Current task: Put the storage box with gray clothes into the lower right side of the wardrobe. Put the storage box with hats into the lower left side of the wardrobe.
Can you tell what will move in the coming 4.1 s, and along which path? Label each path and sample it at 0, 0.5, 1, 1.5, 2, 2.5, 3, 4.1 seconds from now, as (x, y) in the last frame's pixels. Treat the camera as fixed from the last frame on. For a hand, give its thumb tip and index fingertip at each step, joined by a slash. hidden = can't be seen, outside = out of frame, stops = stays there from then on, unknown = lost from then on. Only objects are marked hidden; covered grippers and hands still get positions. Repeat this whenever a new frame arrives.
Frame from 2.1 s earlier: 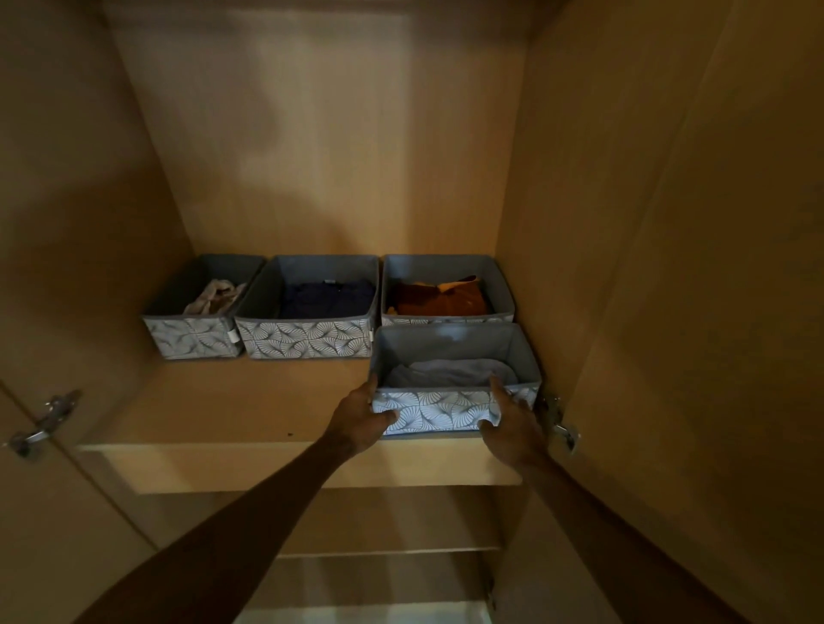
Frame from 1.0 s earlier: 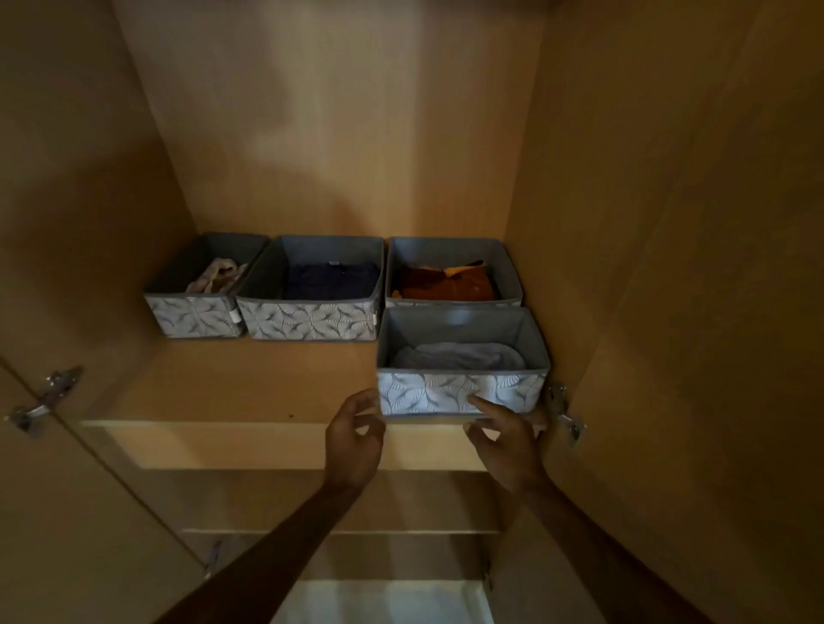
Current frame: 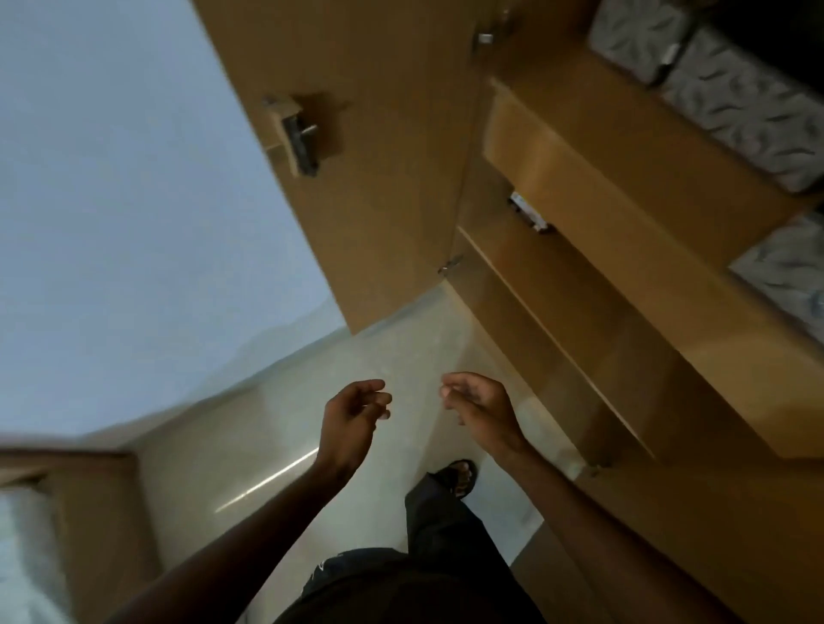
small patterned storage box with hats: hidden outside outside outside (189, 619) (153, 599) (228, 535) (568, 147)
left hand: (378, 407)/(385, 388) outside outside outside outside outside (176, 598)/(186, 542) (519, 114)/(550, 85)
right hand: (445, 392)/(439, 381) (196, 575)/(188, 565) outside (191, 603)/(193, 602) (208, 591)/(204, 579) (196, 584)/(197, 549) (276, 549)/(293, 505) (609, 182)/(639, 145)

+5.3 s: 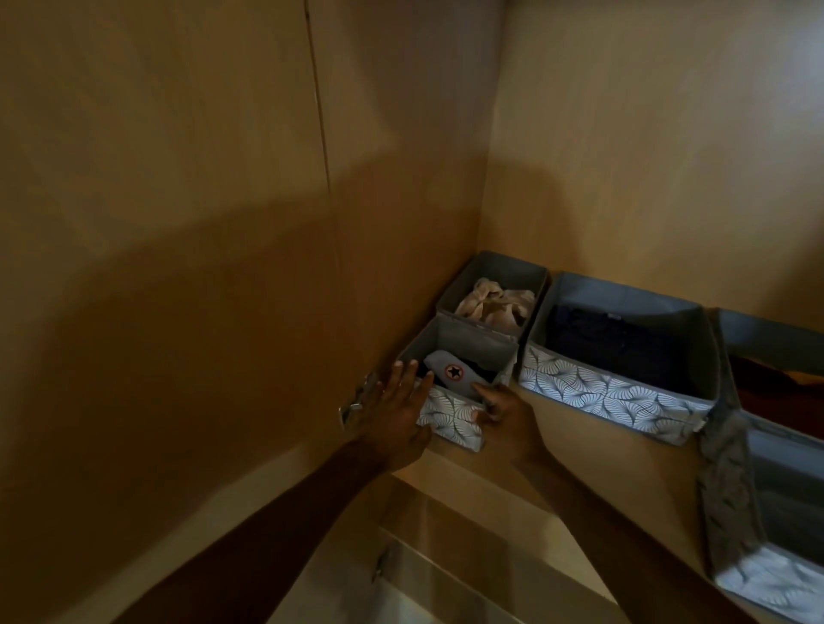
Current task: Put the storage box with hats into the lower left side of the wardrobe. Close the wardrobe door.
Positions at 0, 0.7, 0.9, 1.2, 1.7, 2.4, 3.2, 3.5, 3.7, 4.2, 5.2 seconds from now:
left hand: (431, 422)/(427, 371) (428, 435)/(424, 371) (429, 432)/(426, 368) (428, 420)/(425, 389) (424, 564)/(430, 542) outside unknown
right hand: (480, 416)/(476, 386) (483, 416)/(483, 387) (483, 412)/(480, 383) (477, 435)/(483, 398) (510, 588)/(510, 565) outside unknown

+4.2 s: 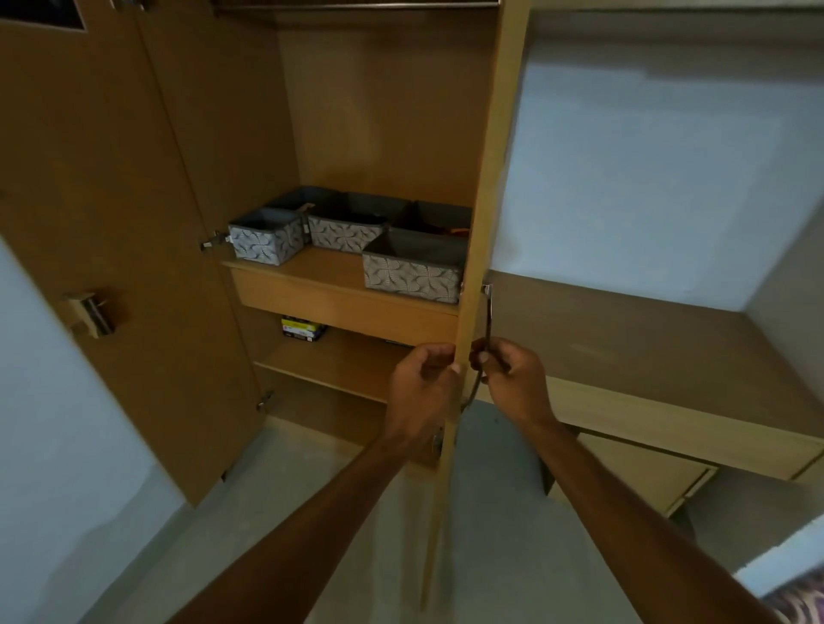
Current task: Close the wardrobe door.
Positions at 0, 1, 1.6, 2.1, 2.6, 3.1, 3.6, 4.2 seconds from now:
wooden wardrobe door with keyhole: (482, 244) (417, 207) (416, 188) (415, 174) (401, 165) (381, 159) (346, 140) (346, 140)
wooden wardrobe door with latch and poster: (116, 244) (116, 244) (116, 244) (116, 244) (116, 244) (116, 244) (116, 244) (128, 208)
left hand: (457, 364)/(458, 349) (273, 274)/(279, 260) (266, 221)/(289, 227) (286, 202)/(304, 206) (294, 198)/(313, 205) (291, 210)/(304, 213) (198, 288)/(202, 286) outside/(1, 239)
right hand: (481, 355)/(471, 346) (297, 281)/(300, 291) (295, 244)/(295, 252) (308, 226)/(306, 232) (318, 223)/(316, 231) (316, 234)/(314, 232) (248, 292)/(251, 287) (63, 257)/(67, 252)

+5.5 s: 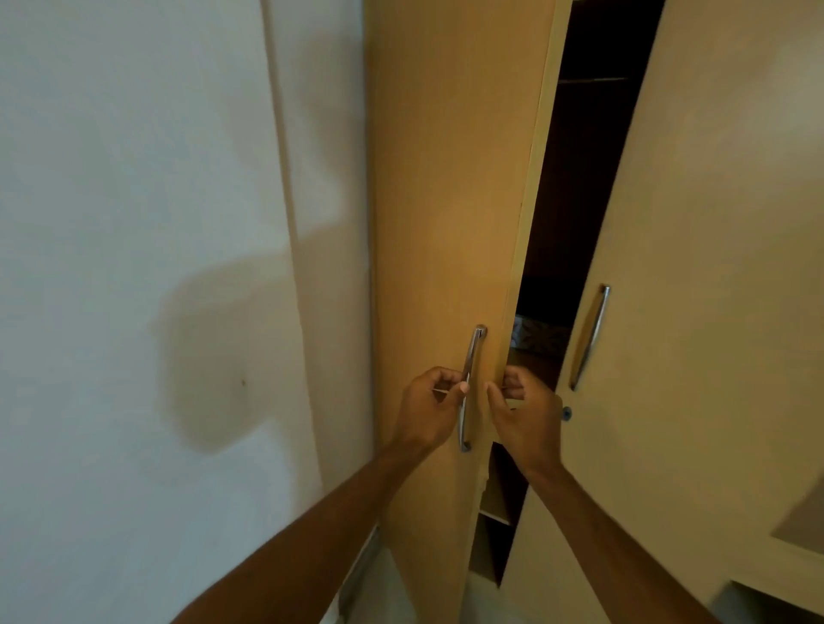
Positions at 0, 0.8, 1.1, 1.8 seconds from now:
wooden wardrobe door with latch and poster: (444, 270) (490, 241) (484, 244) (481, 255)
left hand: (467, 384)/(465, 383) (546, 338)/(544, 346) (552, 329)/(552, 334) (535, 342)/(538, 343)
right hand: (486, 380)/(491, 370) (568, 331)/(581, 289) (573, 318)/(588, 278) (577, 345)/(584, 303)

